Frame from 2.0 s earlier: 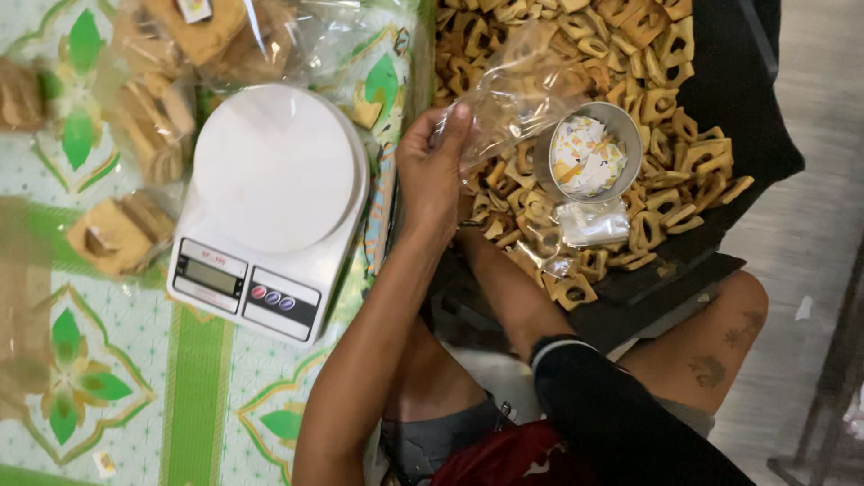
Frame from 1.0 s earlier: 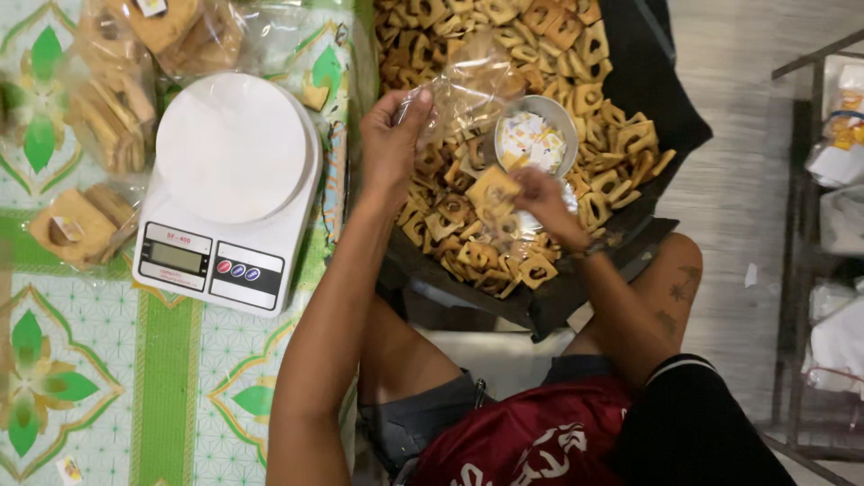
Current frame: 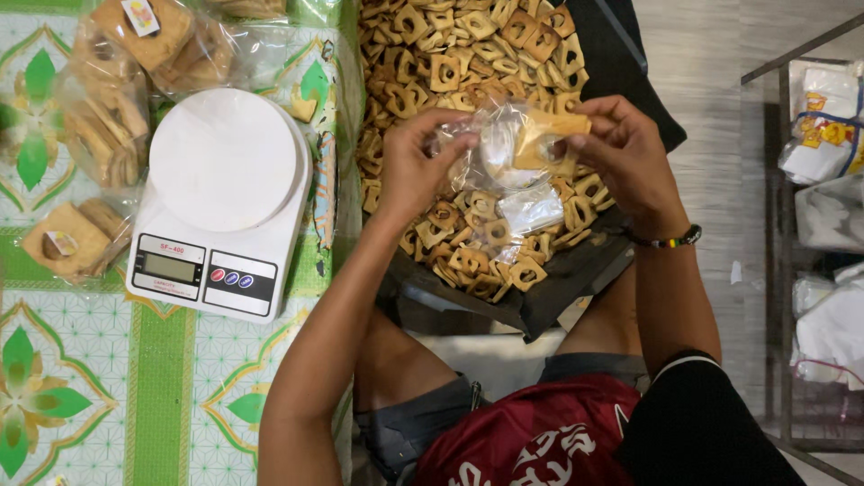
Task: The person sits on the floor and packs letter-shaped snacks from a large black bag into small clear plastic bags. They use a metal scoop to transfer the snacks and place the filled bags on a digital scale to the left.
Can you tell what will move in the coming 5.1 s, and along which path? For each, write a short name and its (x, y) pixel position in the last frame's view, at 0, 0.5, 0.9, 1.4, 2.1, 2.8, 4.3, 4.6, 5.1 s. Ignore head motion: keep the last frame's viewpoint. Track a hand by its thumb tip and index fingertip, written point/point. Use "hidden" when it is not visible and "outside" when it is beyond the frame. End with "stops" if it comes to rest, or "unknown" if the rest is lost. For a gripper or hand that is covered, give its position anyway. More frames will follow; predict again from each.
clear plastic bag: (489, 146) (482, 158) (498, 171) (497, 181) (482, 184) (484, 180) (526, 134) (496, 132) (480, 135)
stack of square biscuits: (549, 139) (560, 152) (554, 161) (514, 153) (471, 140) (473, 141) (515, 165) (469, 141) (462, 142)
left hand: (474, 141)/(468, 121) (469, 141)/(469, 133) (489, 160)/(485, 121) (493, 165)/(494, 151) (459, 126)/(479, 125) (441, 114)/(467, 102) (508, 186)/(512, 152) (455, 129)/(476, 124) (433, 122)/(466, 120)
right hand: (574, 137)/(575, 113) (571, 169)/(583, 132) (578, 151)/(581, 124) (541, 138)/(551, 139) (475, 152)/(489, 123) (492, 150)/(491, 118) (565, 110)/(584, 112) (597, 121)/(612, 126) (566, 190)/(561, 177)

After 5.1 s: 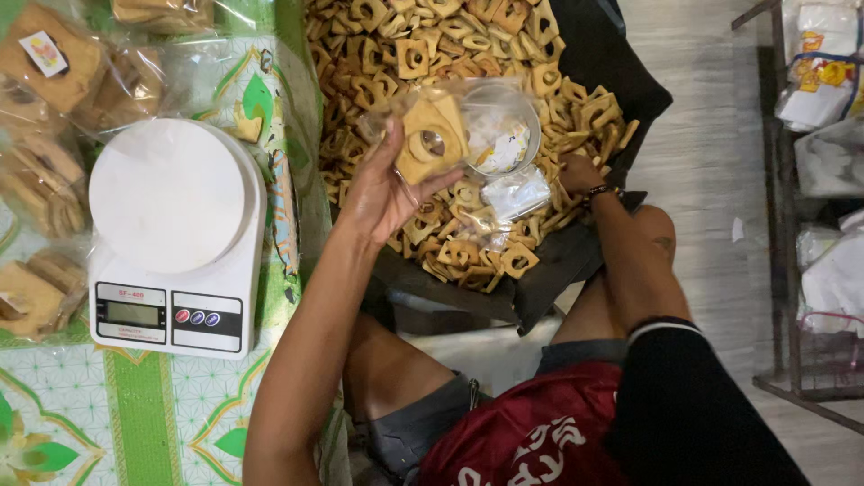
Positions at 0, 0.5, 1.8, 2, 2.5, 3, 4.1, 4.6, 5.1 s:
clear plastic bag: (445, 128) (454, 142) (484, 154) (471, 146) (471, 143) (469, 156) (406, 121) (411, 116) (433, 126)
stack of square biscuits: (428, 138) (442, 152) (448, 164) (441, 155) (441, 153) (449, 159) (389, 139) (393, 131) (412, 134)
square biscuit with hole: hidden (585, 129) (505, 151) (501, 140) (469, 137) (453, 154) (393, 136) (396, 127) (415, 131)
left hand: (393, 121)/(430, 114) (405, 130)/(439, 126) (443, 140)/(459, 119) (443, 137)/(447, 116) (423, 128)/(440, 111) (428, 127)/(451, 119) (358, 111)/(387, 118) (362, 106)/(384, 112) (380, 104)/(407, 111)
right hand: (551, 167)/(545, 153) (577, 125)/(580, 122) (554, 180)/(539, 148) (528, 171)/(526, 147) (528, 155)/(528, 153) (520, 170)/(511, 164) (483, 211)/(481, 200) (457, 196)/(460, 186) (577, 124)/(572, 115)

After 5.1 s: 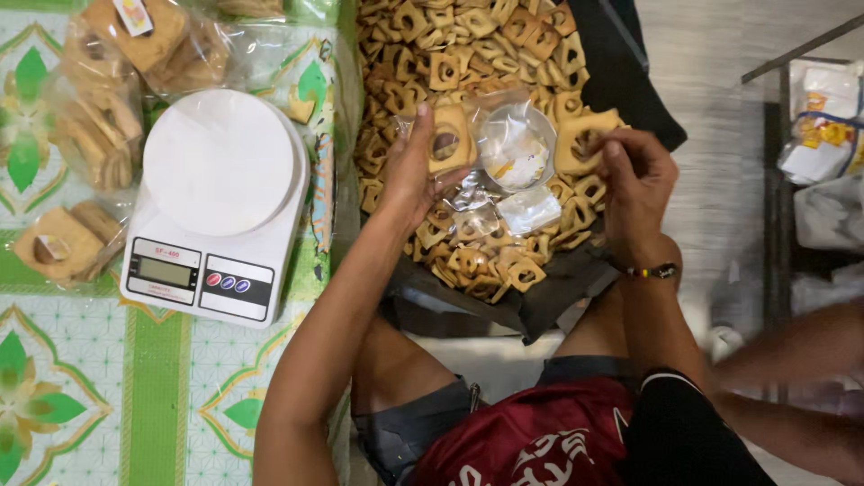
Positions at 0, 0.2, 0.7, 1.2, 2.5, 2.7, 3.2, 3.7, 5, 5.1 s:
clear plastic bag: (466, 135) (475, 140) (484, 156) (483, 157) (443, 123) (461, 130) (493, 151) (455, 109) (50, 184) (22, 189)
stack of square biscuits: (445, 140) (453, 143) (458, 153) (464, 157) (426, 141) (433, 140) (469, 154) (446, 123) (53, 185) (20, 190)
square biscuit with hole: (587, 142) (579, 129) (517, 157) (476, 153) (431, 144) (439, 142) (482, 151) (467, 116) hidden hidden
small paper label: hidden hidden hidden hidden hidden (549, 122) (516, 160) (454, 111) hidden hidden
left hand: (421, 108)/(442, 118) (433, 107)/(460, 124) (482, 136)/(463, 124) (477, 133)/(467, 133) (402, 116)/(408, 132) (429, 115)/(420, 115) (498, 147)/(478, 117) (423, 97)/(458, 99) (390, 111)/(397, 130) (389, 117)/(395, 137)
right hand: (604, 148)/(600, 139) (591, 141)/(624, 112) (544, 143)/(550, 137) (534, 149)/(535, 151) (511, 124)/(514, 127) (540, 133)/(549, 135) (528, 168)/(532, 166) (492, 128)/(511, 131) (493, 225)/(501, 213) (478, 221)/(499, 205)

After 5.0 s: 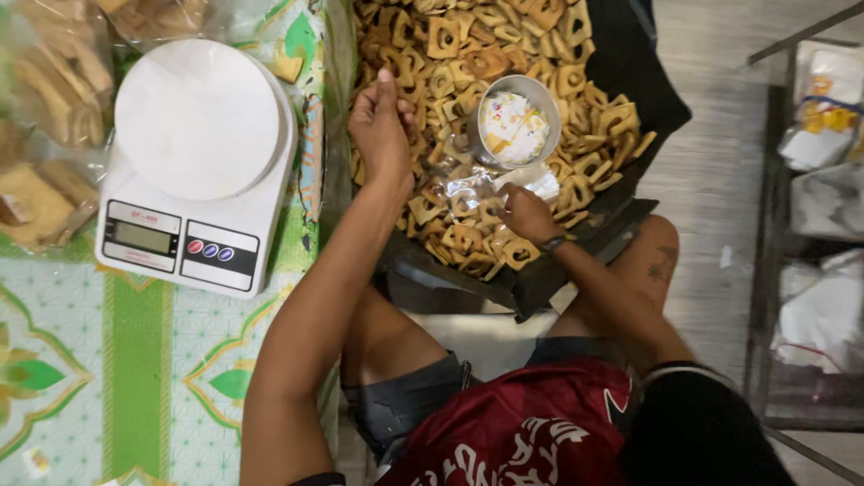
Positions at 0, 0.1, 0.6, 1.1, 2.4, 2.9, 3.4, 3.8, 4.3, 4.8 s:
clear plastic bag: (33, 133) (2, 138) stops
stack of square biscuits: (30, 135) outside stops
clear plastic bag: (473, 189) (470, 191) (473, 192) (485, 202) (496, 169) (481, 133) (483, 125) (485, 127) (486, 125) (479, 126)
stack of square biscuits: hidden hidden hidden hidden hidden hidden hidden (542, 198) (534, 186) (530, 182)
left hand: (386, 75)/(393, 97) (386, 82)/(392, 103) (471, 200)/(484, 138) (495, 167)/(494, 159) (489, 155)/(489, 139) (459, 124)/(453, 128) (459, 116)/(453, 121) (465, 113)/(459, 120) stops
right hand: (490, 202)/(498, 189) (475, 197)/(497, 181) (478, 215)/(475, 207) (529, 178)/(527, 193) (544, 175)/(521, 188) (586, 170)/(584, 158) (587, 182)/(597, 166) (539, 205)/(553, 195) (536, 175)/(544, 172) (507, 183)/(544, 172)

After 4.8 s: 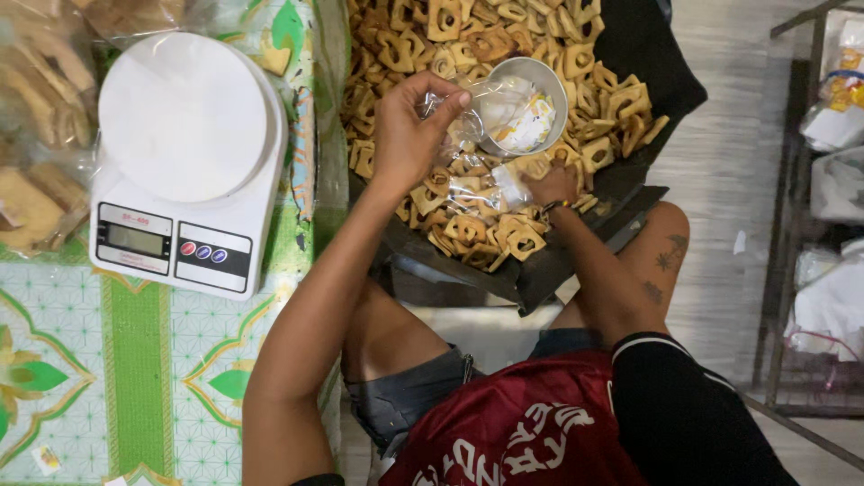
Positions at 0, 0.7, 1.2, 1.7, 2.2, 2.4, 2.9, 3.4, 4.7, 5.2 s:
clear plastic bag: (479, 115) (504, 112) (514, 116) (513, 114) (511, 115) (512, 118) (523, 128) (529, 154) (559, 112) (488, 93)
stack of square biscuits: (535, 169) (551, 158) (598, 111) (606, 98) (594, 110) (611, 123) (620, 123) (590, 153) (514, 129) (457, 114)
left hand: (465, 97)/(457, 104) (470, 97)/(466, 102) (474, 105)/(475, 107) (477, 102)/(479, 100) (477, 100)/(479, 92) (487, 109)/(487, 93) (509, 141)/(503, 111) (517, 154)/(513, 123) (524, 156)/(515, 114) (442, 93)/(460, 99)
right hand: (511, 170)/(550, 158) (540, 176)/(559, 143) (574, 148)/(614, 80) (624, 112)/(629, 64) (607, 124)/(627, 76) (626, 129)/(642, 84) (636, 129)/(646, 93) (614, 152)/(620, 110) (578, 123)/(576, 112) (617, 63)/(617, 68)

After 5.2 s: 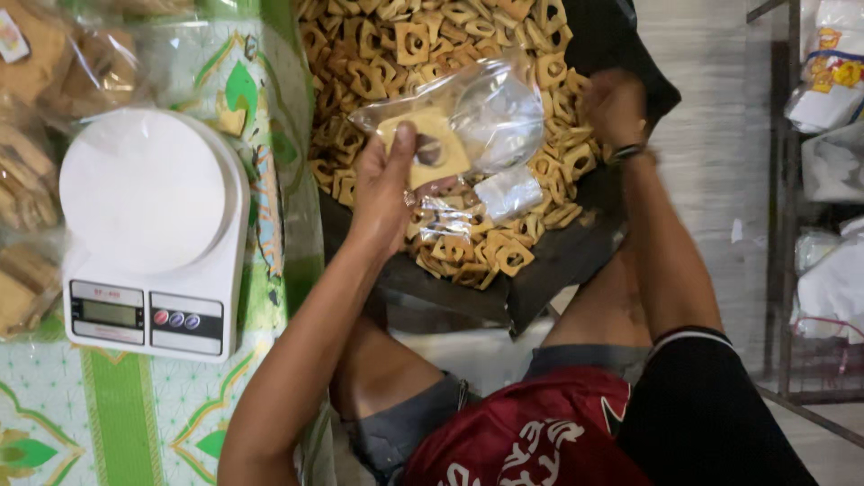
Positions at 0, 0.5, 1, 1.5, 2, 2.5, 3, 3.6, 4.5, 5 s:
clear plastic bag: (452, 124) (436, 150) (439, 146) (460, 150) (483, 143) (462, 145) (435, 139) (442, 145) (412, 115) (399, 171)
stack of square biscuits: (424, 147) (426, 162) (422, 158) (444, 161) (449, 152) (437, 151) (409, 152) (419, 153) (394, 129) (370, 181)
square biscuit with hole: hidden hidden (567, 128) (528, 165) (492, 143) (442, 149) (412, 149) (423, 150) (398, 126) (374, 179)
left hand: (406, 130)/(426, 132) (409, 140)/(425, 141) (404, 133)/(427, 145) (430, 132)/(447, 145) (455, 141)/(437, 120) (426, 123)/(424, 116) (383, 124)/(403, 129) (399, 125)/(413, 126) (367, 105)/(377, 107) (336, 158)/(375, 165)
right hand: (586, 73)/(586, 78) (546, 131)/(550, 135) (550, 126)/(552, 127) (552, 170)/(553, 139) (546, 125)/(536, 121) (519, 149)/(522, 160) (548, 146)/(539, 130) (587, 126)/(601, 111) (492, 229)/(495, 215) (546, 100)/(545, 84)

